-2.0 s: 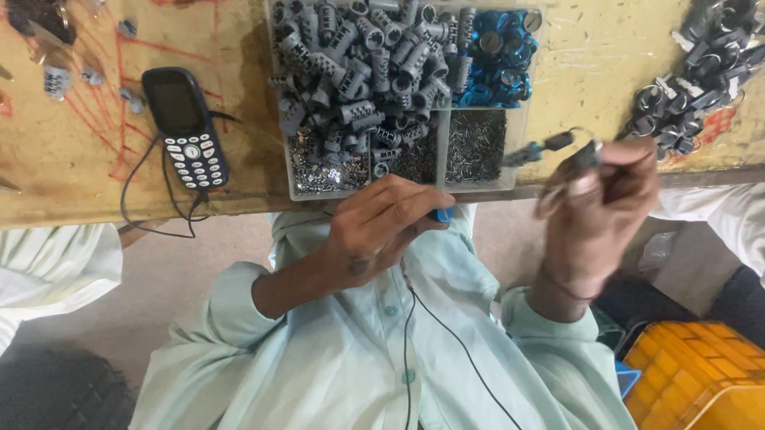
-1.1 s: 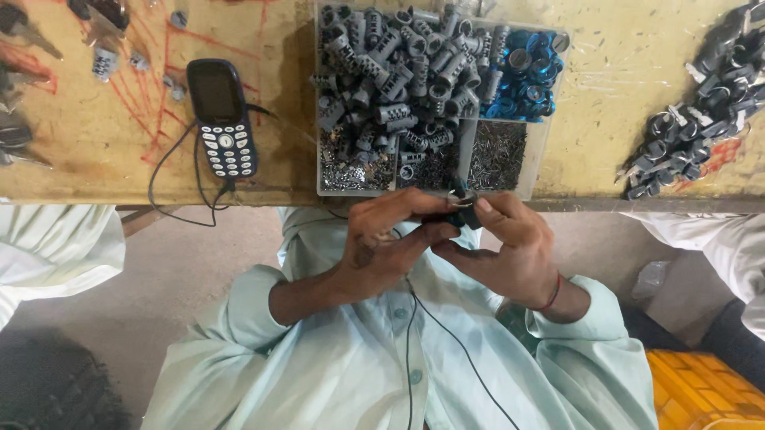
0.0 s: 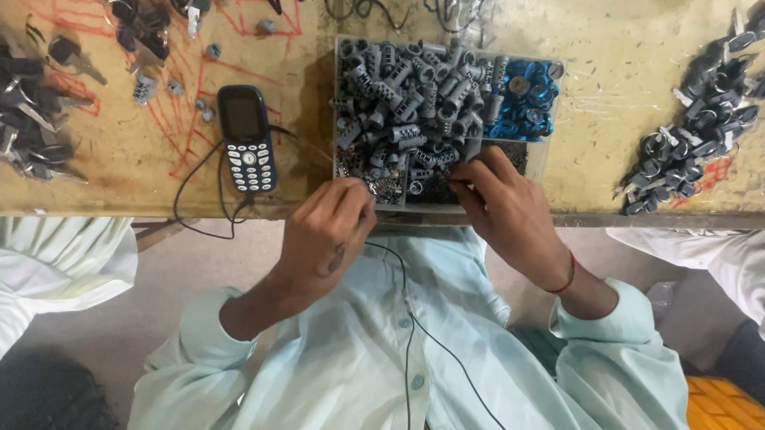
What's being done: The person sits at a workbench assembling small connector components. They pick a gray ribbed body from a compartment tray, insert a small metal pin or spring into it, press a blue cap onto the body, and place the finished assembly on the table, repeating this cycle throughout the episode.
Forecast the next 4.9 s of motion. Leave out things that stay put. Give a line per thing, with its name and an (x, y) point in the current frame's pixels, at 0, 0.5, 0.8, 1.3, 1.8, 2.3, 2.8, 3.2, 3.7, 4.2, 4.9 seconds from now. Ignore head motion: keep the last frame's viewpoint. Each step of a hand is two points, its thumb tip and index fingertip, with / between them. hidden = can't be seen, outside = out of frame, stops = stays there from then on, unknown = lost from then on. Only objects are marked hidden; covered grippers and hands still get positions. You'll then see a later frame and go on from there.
gray ribbed lock cylinder: hidden (426, 218) (445, 223) (445, 222) (447, 221) (441, 230) (435, 237) (437, 233) (445, 237) (434, 253) (440, 241)
left hand: (371, 209)/(367, 199) (426, 222)/(432, 209) (443, 226)/(449, 211) (441, 224)/(446, 204) (442, 224)/(449, 207) (436, 230)/(443, 220) (435, 241)/(435, 232) (435, 237)/(436, 227) (441, 238)/(444, 231) (432, 263)/(437, 254) (441, 251)/(440, 244)
right hand: (459, 191)/(458, 179) (467, 208)/(463, 212) (470, 221)/(461, 228) (466, 217)/(461, 221) (467, 215)/(453, 216) (469, 217)/(469, 208) (462, 225)/(464, 218) (503, 189)/(509, 181) (464, 240)/(470, 235) (456, 244)/(463, 218) (464, 236)/(463, 227)

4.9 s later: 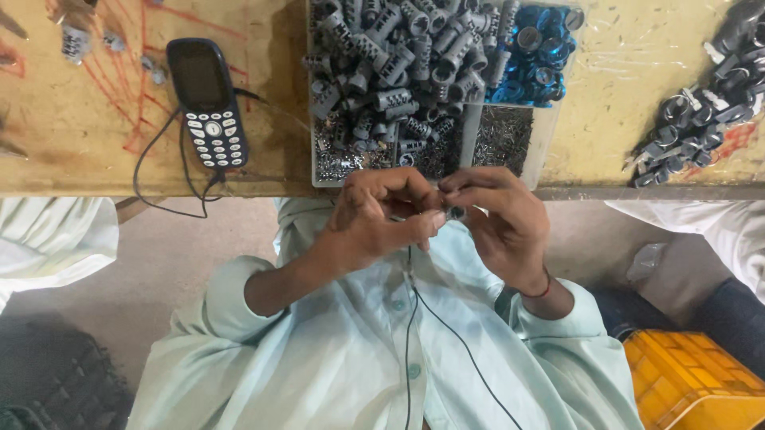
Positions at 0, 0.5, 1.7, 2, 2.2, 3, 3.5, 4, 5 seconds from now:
gray ribbed lock cylinder: (436, 213) (433, 203) (454, 198) (444, 205) (449, 216) (431, 204) (433, 199) (444, 208) (438, 220)
blue metal cap: (455, 213) hidden (462, 197) (459, 208) (457, 216) (441, 206) (442, 201) (444, 208) (447, 221)
pair of black-headed keys on a ring: hidden hidden hidden hidden hidden (606, 118) (477, 204) (482, 210) (466, 222)
pair of black-headed keys on a ring: hidden hidden hidden hidden hidden (655, 93) (672, 92) stops
left hand: (437, 223)/(436, 215) (438, 208)/(433, 197) (441, 215)/(439, 210) (446, 213)/(456, 187) (446, 230)/(455, 205) (438, 213)/(449, 194) (435, 208)/(448, 181) (434, 224)/(452, 202) (452, 236)/(462, 184)
right hand: (462, 205)/(461, 196) (465, 214)/(448, 201) (475, 205)/(482, 195) (449, 209)/(463, 190) (451, 219)/(468, 189) (592, 134)/(607, 118) (483, 209)/(481, 191) (477, 222)/(472, 177) (471, 246)/(480, 176)

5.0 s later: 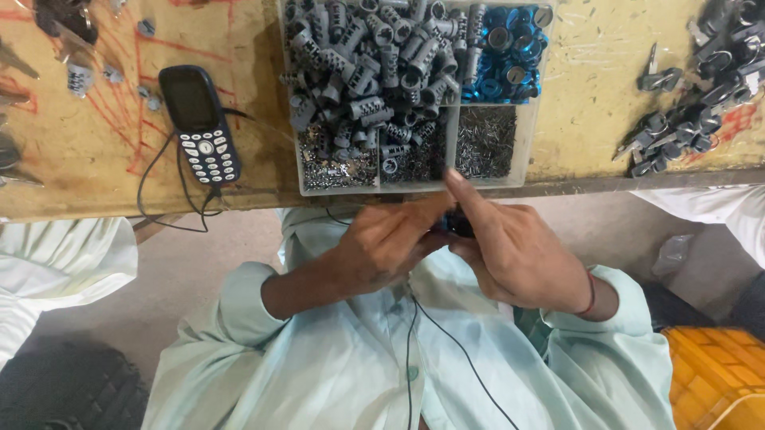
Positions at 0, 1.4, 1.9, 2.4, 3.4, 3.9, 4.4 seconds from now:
gray ribbed lock cylinder: (434, 223) (551, 97) stops
blue metal cap: (442, 223) (556, 106) stops
pair of black-headed keys on a ring: (460, 223) (567, 126) stops
gray ribbed lock cylinder: hidden (390, 200) (431, 200) (431, 211) (426, 207) (433, 207) (429, 229)
left hand: (449, 238)/(452, 186) (397, 203)/(390, 187) (421, 204)/(432, 185) (427, 213)/(431, 195) (429, 209)/(430, 199) (426, 210)/(433, 196) (428, 234)/(431, 226)
right hand: (469, 247)/(470, 177) (466, 170)/(461, 175) (449, 193)/(440, 197) (441, 213)/(454, 202) (488, 172)/(492, 166) (449, 210)/(454, 205) (431, 238)/(444, 227)

